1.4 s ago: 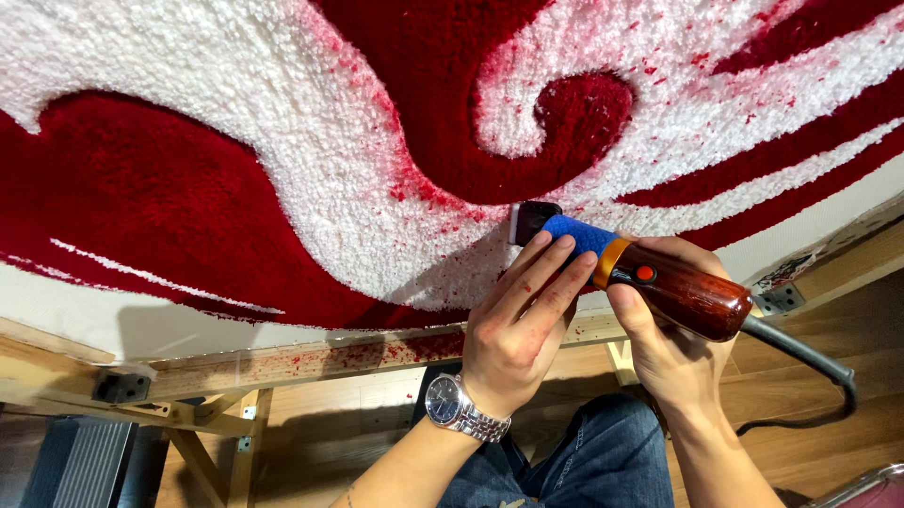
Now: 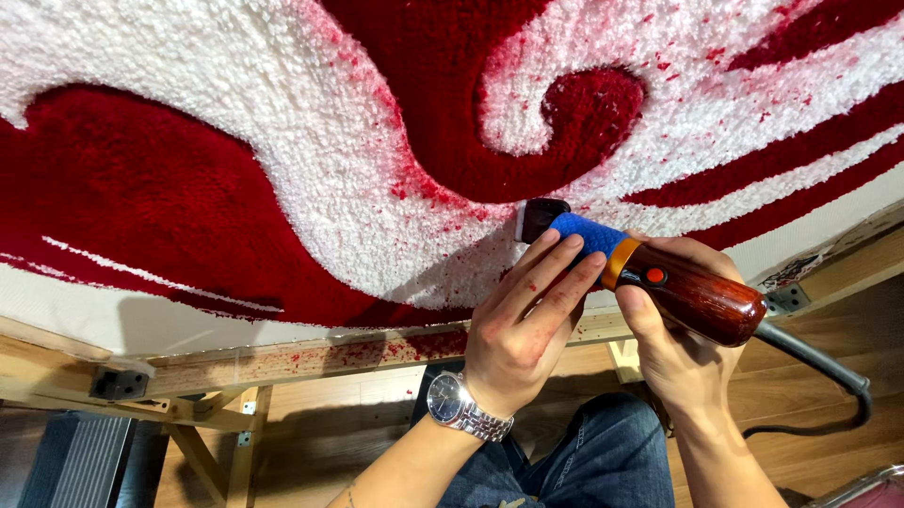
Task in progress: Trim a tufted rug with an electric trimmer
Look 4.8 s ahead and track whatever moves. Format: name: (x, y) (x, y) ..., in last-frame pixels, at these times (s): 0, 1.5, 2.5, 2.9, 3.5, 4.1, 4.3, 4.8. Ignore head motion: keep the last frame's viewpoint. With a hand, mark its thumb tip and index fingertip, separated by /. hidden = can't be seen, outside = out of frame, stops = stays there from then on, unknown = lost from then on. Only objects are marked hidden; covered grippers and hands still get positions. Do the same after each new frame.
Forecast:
red-brown electric trimmer with blue grip: (620, 262) (593, 267) (601, 272) (592, 271) (608, 279) (591, 273) (587, 273) (593, 280)
left hand: (564, 288)/(595, 261) (548, 294)/(571, 265) (555, 298)/(577, 270) (548, 297)/(568, 269) (566, 307)/(582, 278) (545, 298)/(566, 272) (546, 300)/(563, 272) (554, 305)/(572, 278)
right hand: (628, 288)/(660, 243) (606, 292)/(639, 250) (609, 295)/(647, 255) (604, 295)/(636, 255) (618, 307)/(655, 263) (599, 301)/(634, 256) (597, 300)/(631, 257) (603, 308)/(636, 264)

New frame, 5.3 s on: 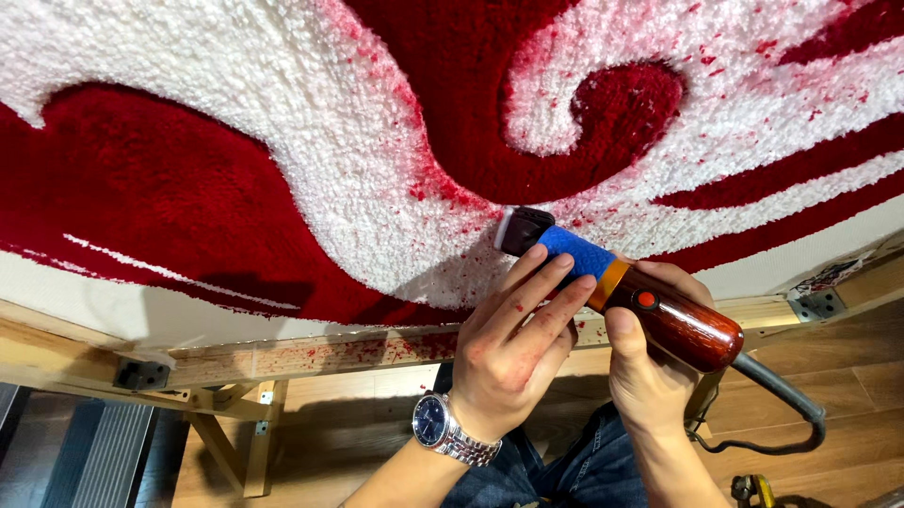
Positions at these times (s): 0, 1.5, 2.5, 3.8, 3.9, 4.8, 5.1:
red-brown electric trimmer with blue grip: (609, 285) (579, 285) (659, 320) (594, 316) (594, 311) (573, 305) (572, 301)
left hand: (566, 311)/(585, 283) (535, 308)/(556, 283) (619, 330)/(589, 302) (599, 282)/(593, 269) (599, 276)/(598, 269) (575, 267)/(576, 267) (576, 262)/(576, 258)
right hand: (619, 313)/(652, 271) (591, 312)/(624, 273) (679, 348)/(696, 309) (589, 318)/(572, 289) (587, 312)/(567, 286) (567, 306)/(551, 284) (566, 302)/(549, 284)

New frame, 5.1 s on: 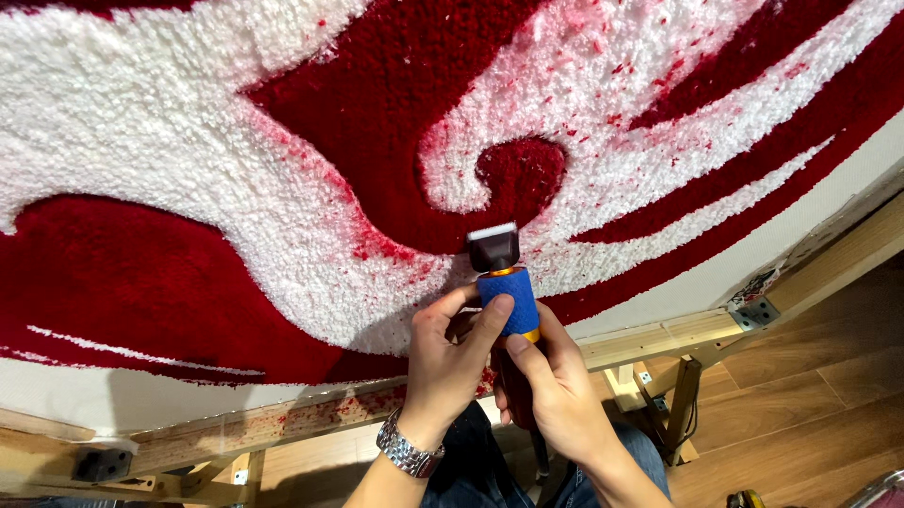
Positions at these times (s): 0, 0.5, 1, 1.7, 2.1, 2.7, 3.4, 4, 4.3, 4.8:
red-brown electric trimmer with blue grip: (516, 334) (509, 344) (463, 348) (458, 334) (472, 331) (470, 335) (481, 329) (491, 331) (485, 340) (497, 328)
left hand: (511, 299)/(515, 295) (507, 309)/(510, 301) (460, 327)/(453, 288) (443, 316)/(451, 279) (457, 316)/(466, 275) (454, 322)/(454, 283) (465, 314)/(467, 276) (476, 318)/(473, 279) (471, 327)/(465, 287) (482, 314)/(477, 276)
right hand: (512, 337)/(497, 321) (511, 344)/(494, 332) (471, 350)/(445, 328) (467, 334)/(434, 340) (484, 334)/(445, 330) (481, 336)/(439, 346) (493, 329)/(450, 342) (506, 332)/(458, 363) (500, 340)/(457, 358) (509, 324)/(462, 360)

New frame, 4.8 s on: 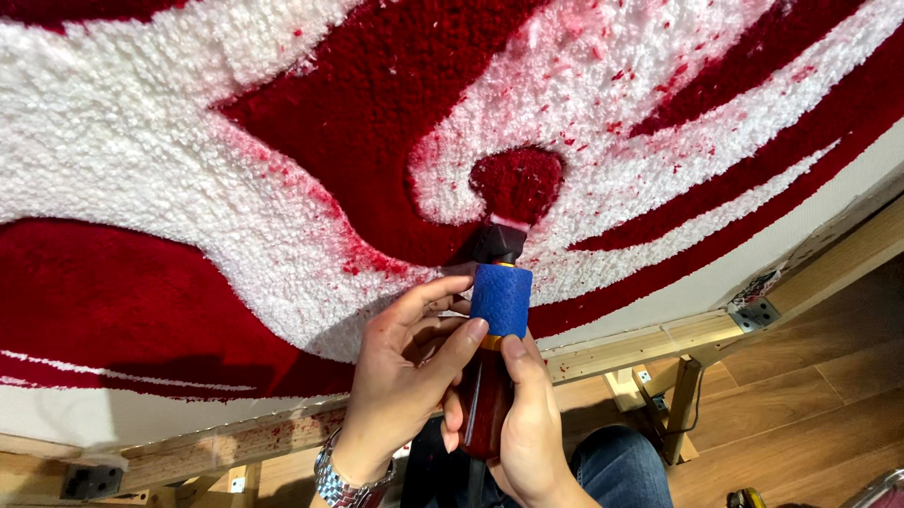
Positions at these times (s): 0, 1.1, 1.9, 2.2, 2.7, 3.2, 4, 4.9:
red-brown electric trimmer with blue grip: (497, 340) (507, 337) (512, 339) (515, 332) (522, 324) (521, 330) (533, 320) (532, 319)
left hand: (482, 326)/(476, 285) (488, 325)/(479, 284) (490, 329)/(482, 286) (494, 320)/(485, 275) (501, 311)/(494, 265) (498, 319)/(488, 270) (510, 308)/(499, 259) (506, 307)/(496, 258)
right hand: (510, 336)/(462, 372) (514, 333)/(476, 328) (518, 334)/(481, 329) (520, 328)/(487, 320) (526, 321)/(492, 308) (525, 329)/(491, 316) (535, 318)/(504, 303) (531, 318)/(508, 306)

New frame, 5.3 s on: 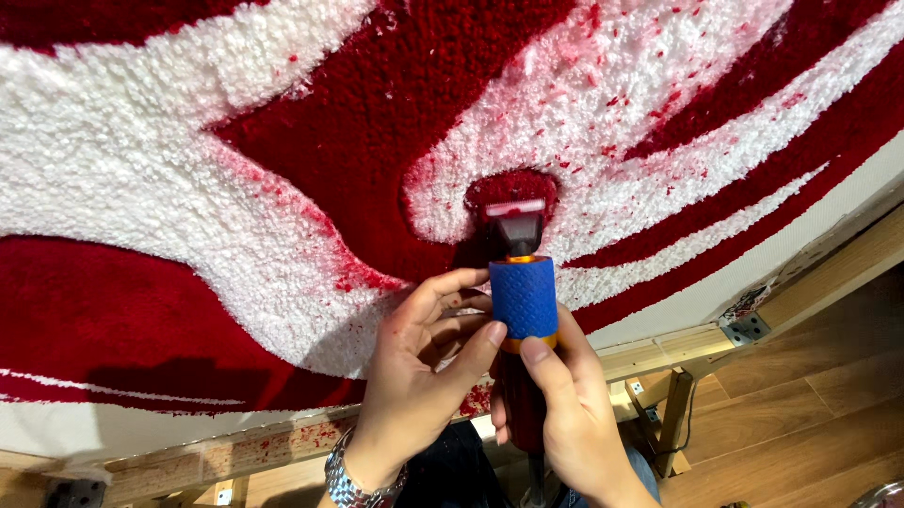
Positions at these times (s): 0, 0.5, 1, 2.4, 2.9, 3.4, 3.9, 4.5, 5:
red-brown electric trimmer with blue grip: (525, 340) (515, 338) (515, 333) (520, 324) (527, 338) (529, 331) (536, 339) (543, 343) (544, 357)
left hand: (502, 330)/(491, 276) (487, 328)/(480, 278) (491, 322)/(479, 271) (495, 312)/(482, 261) (505, 328)/(490, 279) (508, 320)/(495, 268) (513, 328)/(499, 273) (522, 333)/(508, 283) (527, 344)/(506, 299)
right hand: (527, 338)/(506, 325) (511, 334)/(492, 313) (516, 330)/(492, 318) (523, 321)/(491, 309) (530, 333)/(494, 327) (533, 326)/(494, 316) (541, 338)/(508, 332) (545, 342)/(515, 337) (549, 354)/(514, 335)

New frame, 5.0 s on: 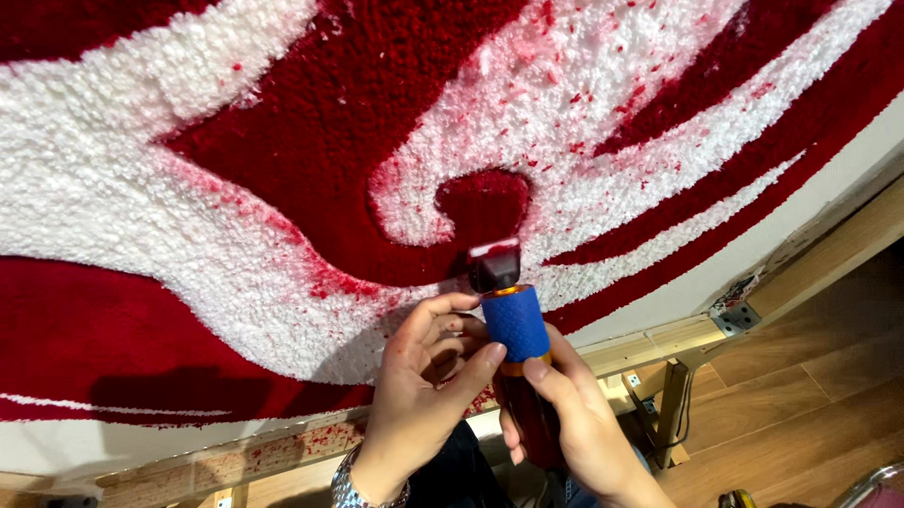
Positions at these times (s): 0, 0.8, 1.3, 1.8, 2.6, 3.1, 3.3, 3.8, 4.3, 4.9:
red-brown electric trimmer with blue grip: (521, 361) (515, 359) (518, 352) (521, 362) (527, 346) (535, 355) (537, 351) (540, 341) (544, 341) (550, 332)
left hand: (502, 350)/(481, 304) (496, 344)/(475, 301) (502, 338)/(478, 295) (506, 348)/(481, 303) (510, 335)/(484, 288) (516, 344)/(489, 299) (519, 340)/(493, 295) (522, 332)/(495, 285) (523, 332)/(496, 286) (528, 323)/(501, 274)
right hand: (526, 359)/(493, 339) (519, 353)/(483, 333) (524, 348)/(486, 323) (529, 356)/(495, 341) (533, 341)/(496, 327) (542, 352)/(510, 340) (543, 350)/(523, 352) (546, 338)/(515, 331) (548, 339)/(521, 334) (553, 329)/(520, 321)

